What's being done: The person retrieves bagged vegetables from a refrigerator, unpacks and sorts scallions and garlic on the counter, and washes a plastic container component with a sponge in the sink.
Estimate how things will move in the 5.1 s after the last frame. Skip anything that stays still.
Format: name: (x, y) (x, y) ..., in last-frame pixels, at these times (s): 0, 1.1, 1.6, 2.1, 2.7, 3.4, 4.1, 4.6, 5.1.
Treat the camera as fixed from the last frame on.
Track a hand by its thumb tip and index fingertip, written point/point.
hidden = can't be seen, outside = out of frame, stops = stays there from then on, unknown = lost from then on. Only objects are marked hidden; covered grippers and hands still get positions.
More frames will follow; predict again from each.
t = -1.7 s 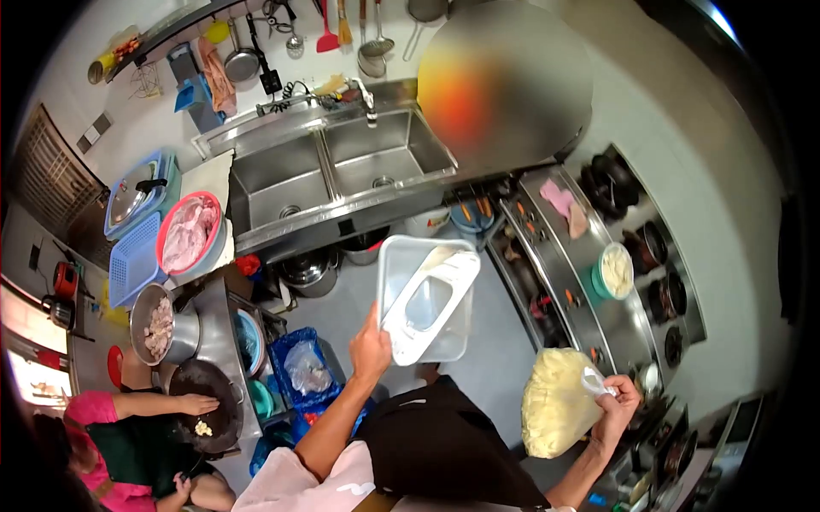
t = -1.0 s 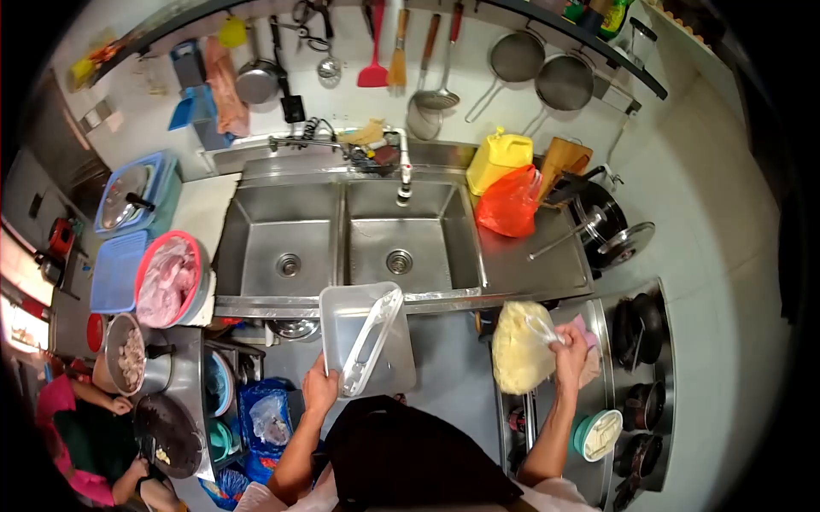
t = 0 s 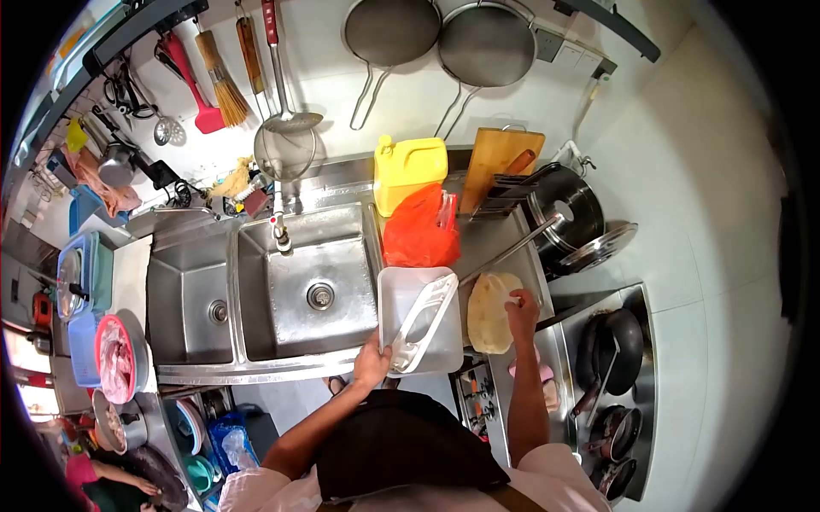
translucent plastic container: (420, 320) (415, 300) stops
white lid with clear window: (424, 321) (445, 278) (272, 325) (220, 363) (188, 346) (180, 338) (188, 317) (192, 316) (239, 297)
yellowish loofah sponge: (233, 179) (233, 179) (233, 179) (233, 179) (233, 179) (233, 179) (232, 182) (229, 204) (315, 272)
left hand: (388, 348)/(380, 326) (335, 327)/(329, 310) (233, 341)/(250, 330) (192, 374)/(202, 362) (170, 358)/(177, 349) (172, 353)/(175, 349) (179, 327)/(185, 325) (182, 326)/(187, 318) (231, 308)/(234, 301)
right hand: (511, 306)/(513, 296) (498, 280)/(505, 249) (309, 291)/(295, 269) (228, 327)/(221, 307) (255, 309)/(257, 297) (250, 203)/(254, 206) (225, 186)/(230, 166) (221, 204)/(219, 186) (293, 238)/(290, 239)

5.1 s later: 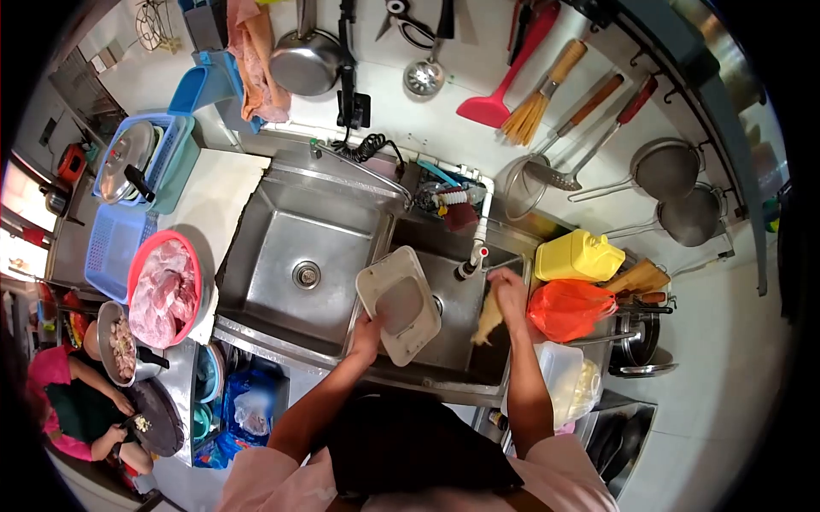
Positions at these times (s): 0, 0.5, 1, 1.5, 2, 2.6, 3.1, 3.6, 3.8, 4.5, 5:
white lid with clear window: (398, 305) (432, 317) (444, 329) (446, 336) (448, 334) (445, 329) (444, 333) (443, 330) stops
yellowish loofah sponge: (489, 315) (482, 305) (441, 307) (438, 311) (439, 306) (446, 305) (433, 307) (439, 308) (443, 307) (441, 305) (434, 303)
left hand: (384, 313)/(386, 304) (415, 309)/(412, 301) (431, 319)/(426, 309) (437, 322)/(432, 309) (439, 320)/(436, 310) (434, 316)/(431, 304) (436, 317)/(432, 305) (433, 316)/(431, 304) stops
right hand: (498, 281)/(491, 279) (484, 267)/(488, 257) (448, 291)/(458, 282) (445, 292)/(447, 285) (449, 287)/(451, 282) (454, 285)/(457, 279) (438, 291)/(438, 284) (448, 284)/(449, 280) (451, 286)/(451, 283) (444, 284)/(444, 285) (445, 281)/(445, 280)

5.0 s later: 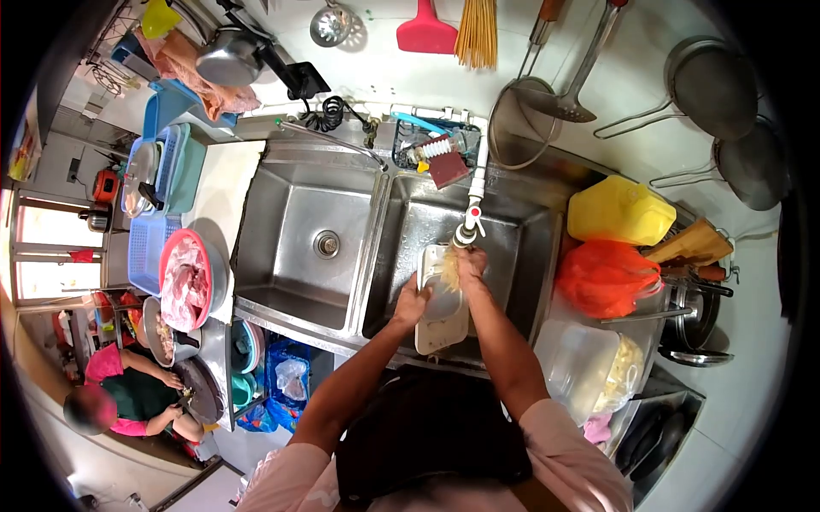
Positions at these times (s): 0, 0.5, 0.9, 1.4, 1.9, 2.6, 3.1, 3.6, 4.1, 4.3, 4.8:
white lid with clear window: (442, 301) (446, 302) (446, 300) (445, 309) (444, 307) (455, 302) (467, 285) (443, 242) (437, 238) (428, 239) (417, 240)
yellowish loofah sponge: (450, 268) (455, 272) (458, 272) (441, 272) (444, 273) (446, 275) (457, 267) (465, 311) (453, 302) (449, 305) (465, 285)
left hand: (429, 288)/(429, 273) (431, 289)/(433, 276) (427, 289)/(431, 276) (439, 292)/(442, 274) (434, 287)/(434, 270) (443, 292)/(444, 267) (446, 269)/(465, 261) (401, 238)/(423, 237) (396, 248)/(414, 243) (383, 247)/(401, 242) (379, 248)/(388, 242)
right hand: (455, 244)/(456, 243) (454, 249)/(457, 242) (452, 252)/(454, 245) (440, 252)/(449, 248) (442, 249)/(446, 247) (443, 257)/(444, 252) (449, 250)/(449, 243) (457, 291)/(456, 284) (450, 278)/(450, 272) (447, 288)/(445, 279) (465, 264)/(468, 259)

